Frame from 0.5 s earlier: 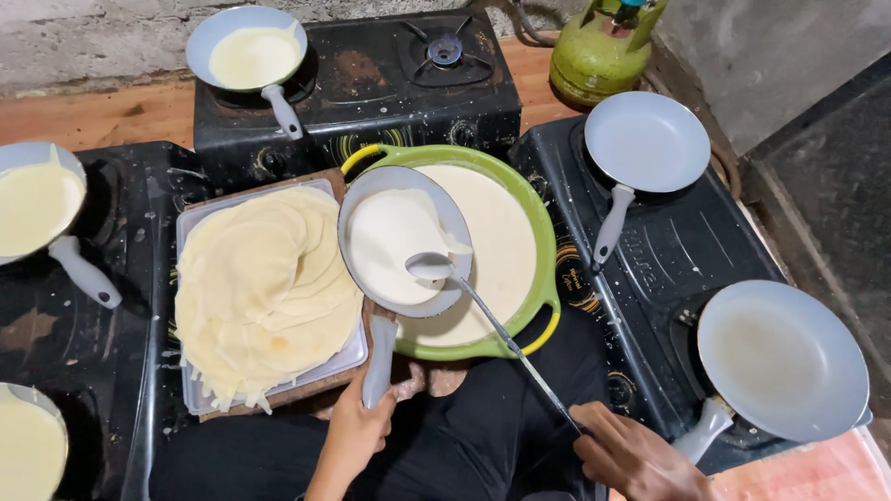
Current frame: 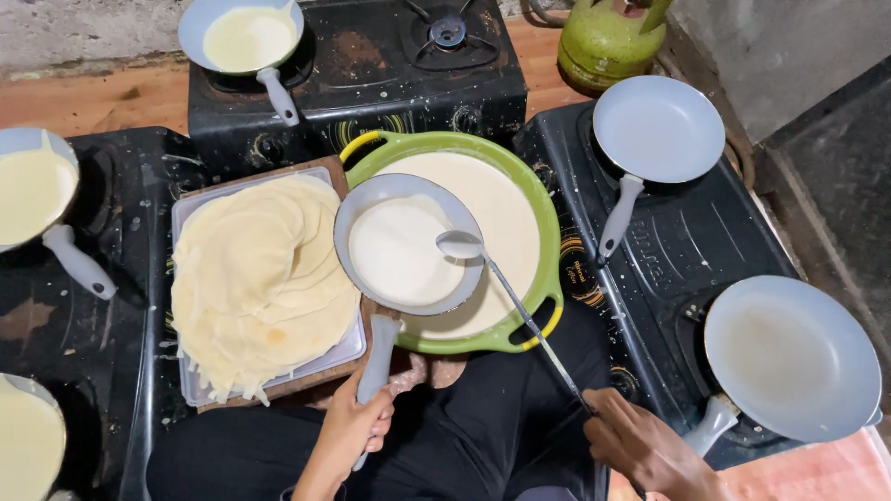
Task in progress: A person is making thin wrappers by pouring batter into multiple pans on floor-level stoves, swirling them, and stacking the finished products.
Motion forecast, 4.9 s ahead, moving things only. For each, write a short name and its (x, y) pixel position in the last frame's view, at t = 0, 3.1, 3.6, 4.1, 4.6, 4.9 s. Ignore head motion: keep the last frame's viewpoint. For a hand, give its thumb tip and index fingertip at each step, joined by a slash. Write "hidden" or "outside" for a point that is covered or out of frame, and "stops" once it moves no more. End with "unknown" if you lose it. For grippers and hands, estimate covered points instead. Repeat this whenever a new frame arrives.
grey frying pan: (409, 245) outside stops
grey frying pan: (659, 131) (659, 131) (659, 131) (651, 126) (396, 213) (386, 228)
long metal ladle: (521, 312) (470, 349) (497, 331) (563, 291) (561, 286) (545, 301)
left hand: (393, 389)/(392, 382) (471, 71)/(464, 73) (583, 125)/(587, 154) (648, 202)/(628, 208) (412, 351)/(401, 372) (390, 370)/(387, 388)
right hand: (592, 429)/(598, 438) (510, 445)/(509, 447) unknown

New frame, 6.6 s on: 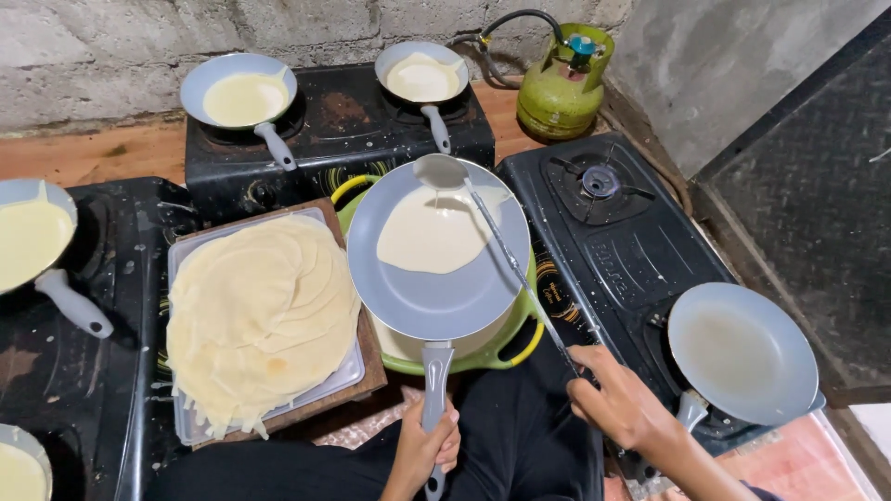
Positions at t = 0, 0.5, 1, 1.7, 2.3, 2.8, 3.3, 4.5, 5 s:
grey frying pan: (437, 250) (426, 239) (396, 256) (399, 289) (441, 256) (440, 267) (390, 253) (602, 169) (608, 159)
long metal ladle: (522, 278) (499, 307) (502, 339) (535, 335) (581, 285) (569, 295) (558, 284) hidden hidden
left hand: (460, 411)/(450, 421) (442, 401)/(442, 416) (408, 402)/(402, 422) (411, 405)/(402, 421) (443, 415)/(424, 433) (447, 408)/(439, 414) (423, 389)/(413, 401) (607, 224)/(597, 236) (688, 386)/(664, 388)
right hand: (574, 394)/(584, 396) (578, 429)/(592, 439) (584, 455)/(595, 460) (598, 428)/(607, 434) (647, 422)/(655, 425) (628, 426)/(623, 420) (593, 360)/(569, 372) unknown

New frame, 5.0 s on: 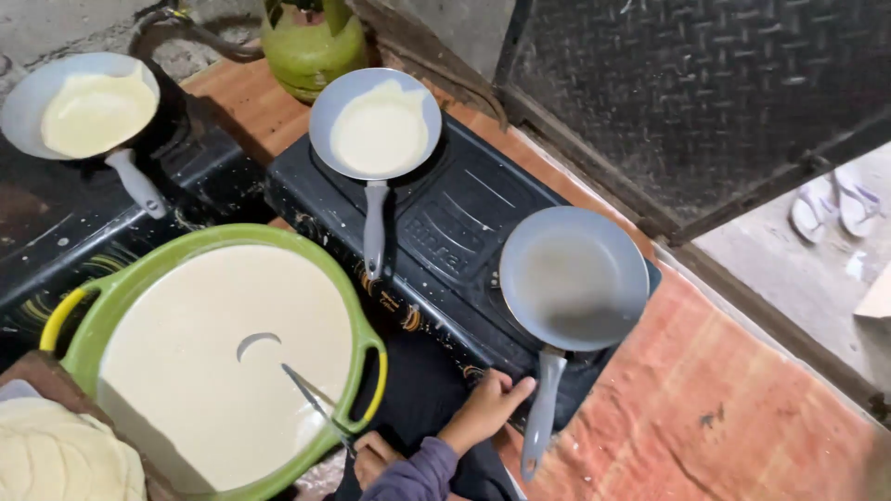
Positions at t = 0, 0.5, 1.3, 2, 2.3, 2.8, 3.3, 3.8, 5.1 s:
grey frying pan with browned center: (574, 280) (561, 265) outside (116, 434) (118, 439) (106, 453) (127, 438) (109, 451) (163, 459)
long metal ladle: hidden hidden (294, 448) outside (270, 455) (256, 468) (264, 458) (252, 459) (191, 481)
left hand: (527, 376)/(512, 380) (553, 423)/(536, 435) outside outside outside outside outside outside outside

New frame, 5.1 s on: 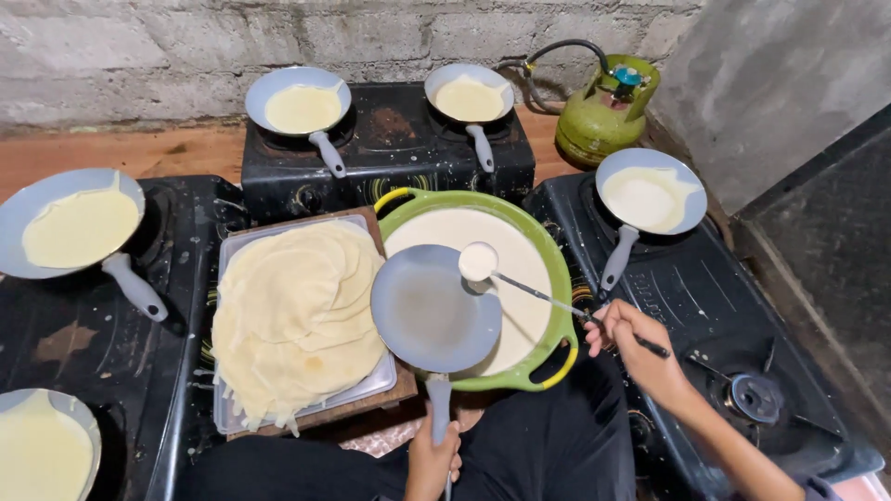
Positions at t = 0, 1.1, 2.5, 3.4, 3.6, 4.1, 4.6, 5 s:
grey frying pan with browned center: (436, 309) (458, 281) (423, 288) (438, 308) (440, 311) (454, 297) (470, 276) (468, 272)
long metal ladle: (558, 305) (542, 307) (533, 391) (561, 380) (575, 369) (583, 342) (600, 330) (599, 335)
left hand: (454, 422)/(456, 427) (474, 433)/(469, 444) (427, 424)/(424, 429) (435, 423)/(427, 441) (434, 427)/(425, 447) (453, 440)/(438, 451) (475, 459)/(457, 467) (476, 451)/(456, 463)
right hand: (616, 318)/(612, 342) (613, 450)/(613, 439) (600, 487)/(572, 466) (719, 447)/(727, 436) (638, 500)/(622, 470) (651, 499)/(645, 478) (666, 494)/(674, 499) outside

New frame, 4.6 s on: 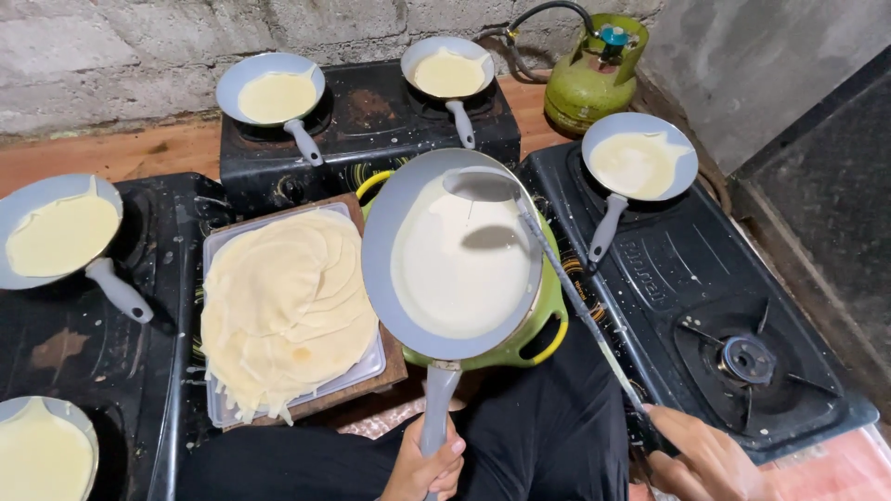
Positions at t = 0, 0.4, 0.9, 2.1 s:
grey frying pan with browned center: (451, 255) (450, 251) (413, 275) (799, 350)
left hand: (464, 435)/(448, 444) (466, 427)/(447, 440) (440, 406)/(433, 416) (732, 440)/(721, 440)
right hand: (645, 459)/(654, 464) (639, 472)/(648, 468) (617, 364)/(599, 375) (584, 359)/(582, 383)

